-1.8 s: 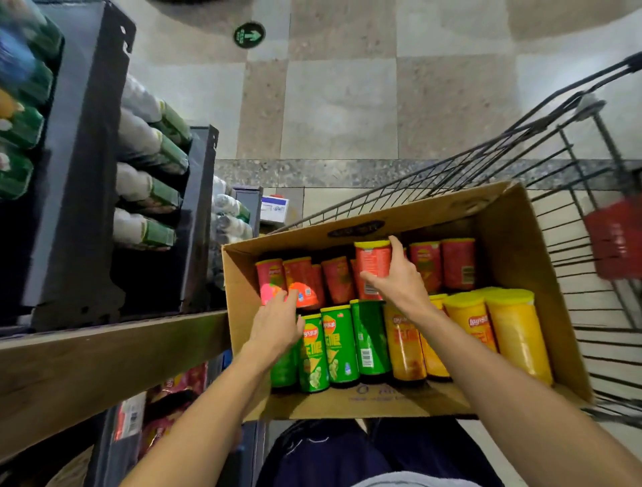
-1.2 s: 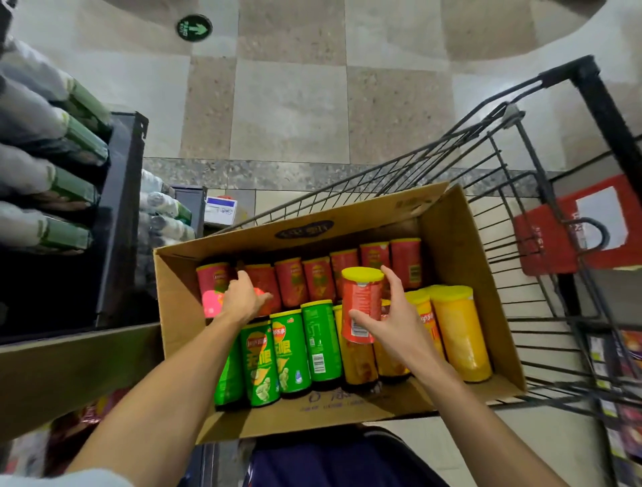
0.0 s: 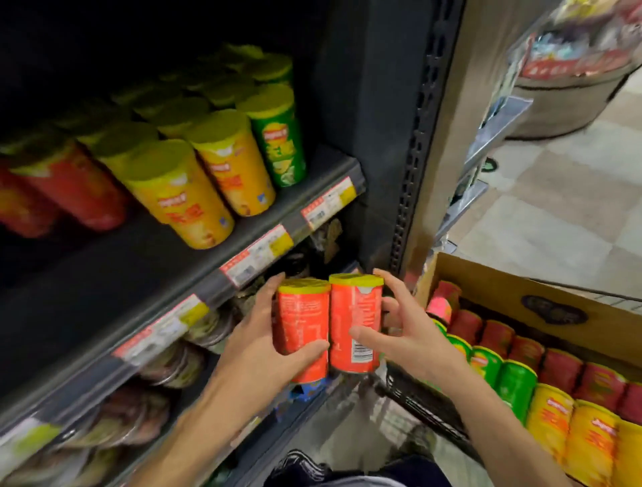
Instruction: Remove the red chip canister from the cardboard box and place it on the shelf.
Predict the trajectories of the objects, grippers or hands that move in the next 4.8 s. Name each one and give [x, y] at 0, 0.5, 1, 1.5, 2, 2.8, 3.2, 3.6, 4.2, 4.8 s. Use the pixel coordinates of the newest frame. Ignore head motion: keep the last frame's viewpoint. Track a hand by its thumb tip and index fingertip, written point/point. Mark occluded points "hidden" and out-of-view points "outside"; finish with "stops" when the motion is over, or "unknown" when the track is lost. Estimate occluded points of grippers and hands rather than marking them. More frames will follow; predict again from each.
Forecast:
red chip canister: [355, 323] [18, 387] outside [28, 305] [31, 304] [40, 300] [34, 295] [54, 244] [68, 207] [56, 214]
red chip canister: [304, 329] outside outside outside outside outside outside stops
left hand: [330, 344]/[287, 266] outside outside outside [14, 270]/outside [31, 239]/outside [23, 344]/[30, 298] [52, 388]/[70, 335] stops
right hand: [353, 336]/[369, 270] [14, 428]/[39, 267] outside [50, 341]/[6, 241] [53, 342]/[16, 240] [49, 342]/[38, 231] [50, 332]/[23, 229] [58, 280]/[68, 191] [73, 235]/[89, 167] [109, 313]/[139, 278]

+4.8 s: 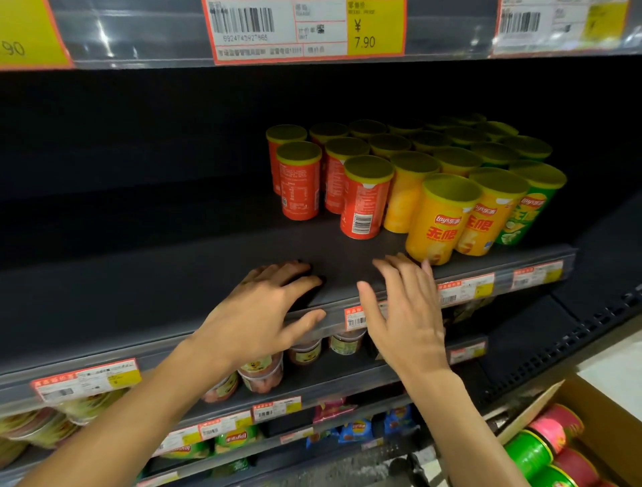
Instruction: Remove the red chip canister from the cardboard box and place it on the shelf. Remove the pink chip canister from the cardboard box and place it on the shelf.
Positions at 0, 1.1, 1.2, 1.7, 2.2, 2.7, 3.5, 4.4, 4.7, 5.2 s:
pink chip canister: [556, 426] [556, 426] [556, 426] [556, 426] [562, 430] [546, 436] outside [616, 414] [525, 378] [392, 336]
pink chip canister: hidden outside outside outside outside outside outside outside [611, 399] [466, 341]
left hand: [321, 311]/[317, 277] [604, 485]/[636, 466] outside/[640, 475] outside/[625, 469] [583, 445]/[583, 418] [577, 463]/[555, 424] outside outside [589, 423]/[566, 328] [451, 394]/[412, 278]
right hand: [365, 279]/[378, 263] outside/[634, 470] outside outside outside outside outside outside [603, 410]/[614, 344] [454, 359]/[477, 273]

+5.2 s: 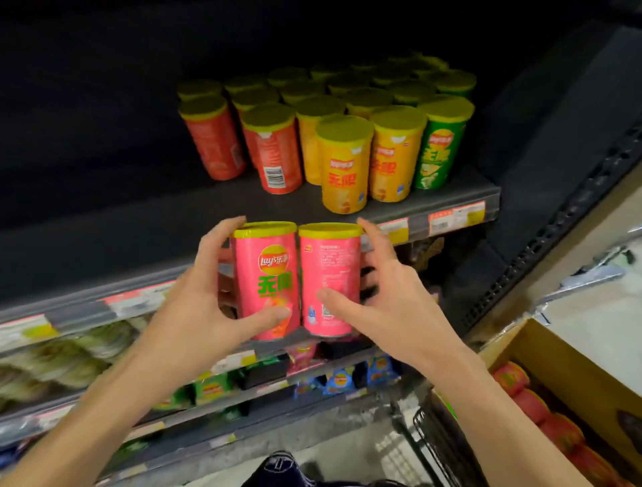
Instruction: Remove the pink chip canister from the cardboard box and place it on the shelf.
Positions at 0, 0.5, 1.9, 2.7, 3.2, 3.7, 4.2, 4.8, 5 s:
pink chip canister: [268, 279] [88, 238] [12, 239] [17, 236] [10, 234] outside outside [77, 172] [91, 151]
pink chip canister: [331, 278] [180, 226] [122, 174] [149, 128] [155, 120] [158, 127] stops
left hand: [291, 324]/[251, 217] [129, 283]/[42, 168] [76, 273]/outside [81, 274]/[1, 213] [81, 275]/[3, 213] [77, 273]/outside [66, 272]/outside [105, 196]/[54, 145] [118, 174]/[75, 125]
right hand: [321, 296]/[358, 214] [165, 248]/[210, 147] [118, 203]/[144, 134] [140, 148]/[182, 128] [146, 138]/[190, 119] [143, 181]/[179, 148] [178, 254]/[212, 241] [181, 249]/[211, 235] [181, 250]/[209, 234]

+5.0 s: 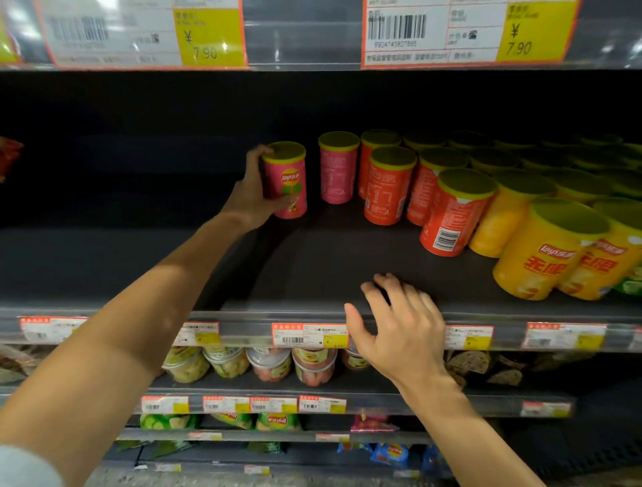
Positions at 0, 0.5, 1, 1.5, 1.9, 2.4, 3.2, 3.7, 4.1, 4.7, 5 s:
pink chip canister: [286, 180] [294, 167] [293, 165] [299, 168] stops
left hand: [293, 202]/[274, 154] [300, 188]/[284, 141] [299, 194]/[270, 132] [420, 366]/[434, 328] outside/[626, 481] outside outside outside outside outside outside
right hand: [355, 296]/[373, 282] [360, 296]/[372, 284] [360, 296]/[372, 284] [424, 373]/[439, 336] outside outside outside outside outside unknown

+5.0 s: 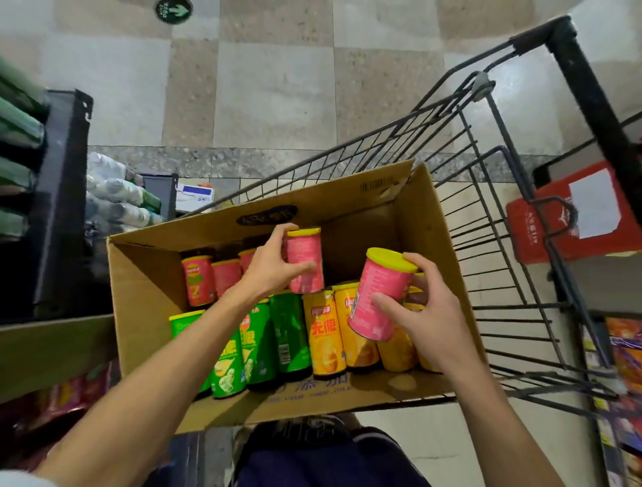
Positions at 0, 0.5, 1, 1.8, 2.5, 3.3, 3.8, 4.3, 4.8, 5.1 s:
pink chip canister: [380, 293] [191, 376] outside hidden hidden hidden hidden hidden hidden hidden
pink chip canister: [305, 260] [94, 441] hidden hidden hidden hidden hidden hidden hidden hidden
left hand: [318, 266]/[299, 233] [123, 442]/[78, 365] unknown
right hand: [375, 297]/[401, 252] [186, 381]/[175, 310] outside unknown

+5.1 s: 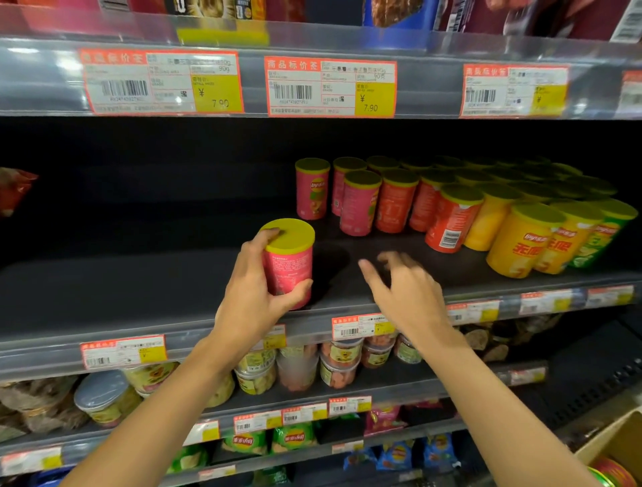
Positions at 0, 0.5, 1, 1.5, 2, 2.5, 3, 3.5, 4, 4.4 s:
pink chip canister: [289, 262] [295, 262] [318, 216] [322, 203] [325, 202] [332, 205] hidden hidden hidden hidden
left hand: [309, 283]/[277, 230] [301, 278]/[284, 227] [324, 230]/[307, 187] [329, 215]/[313, 175] [327, 226]/[306, 172] [438, 315]/[446, 282] [612, 460]/[637, 431] outside outside outside
right hand: [364, 261]/[380, 258] [385, 281]/[394, 281] [386, 281]/[393, 282] [388, 281]/[392, 279] [387, 282]/[393, 283] [446, 330]/[458, 302] outside outside outside outside

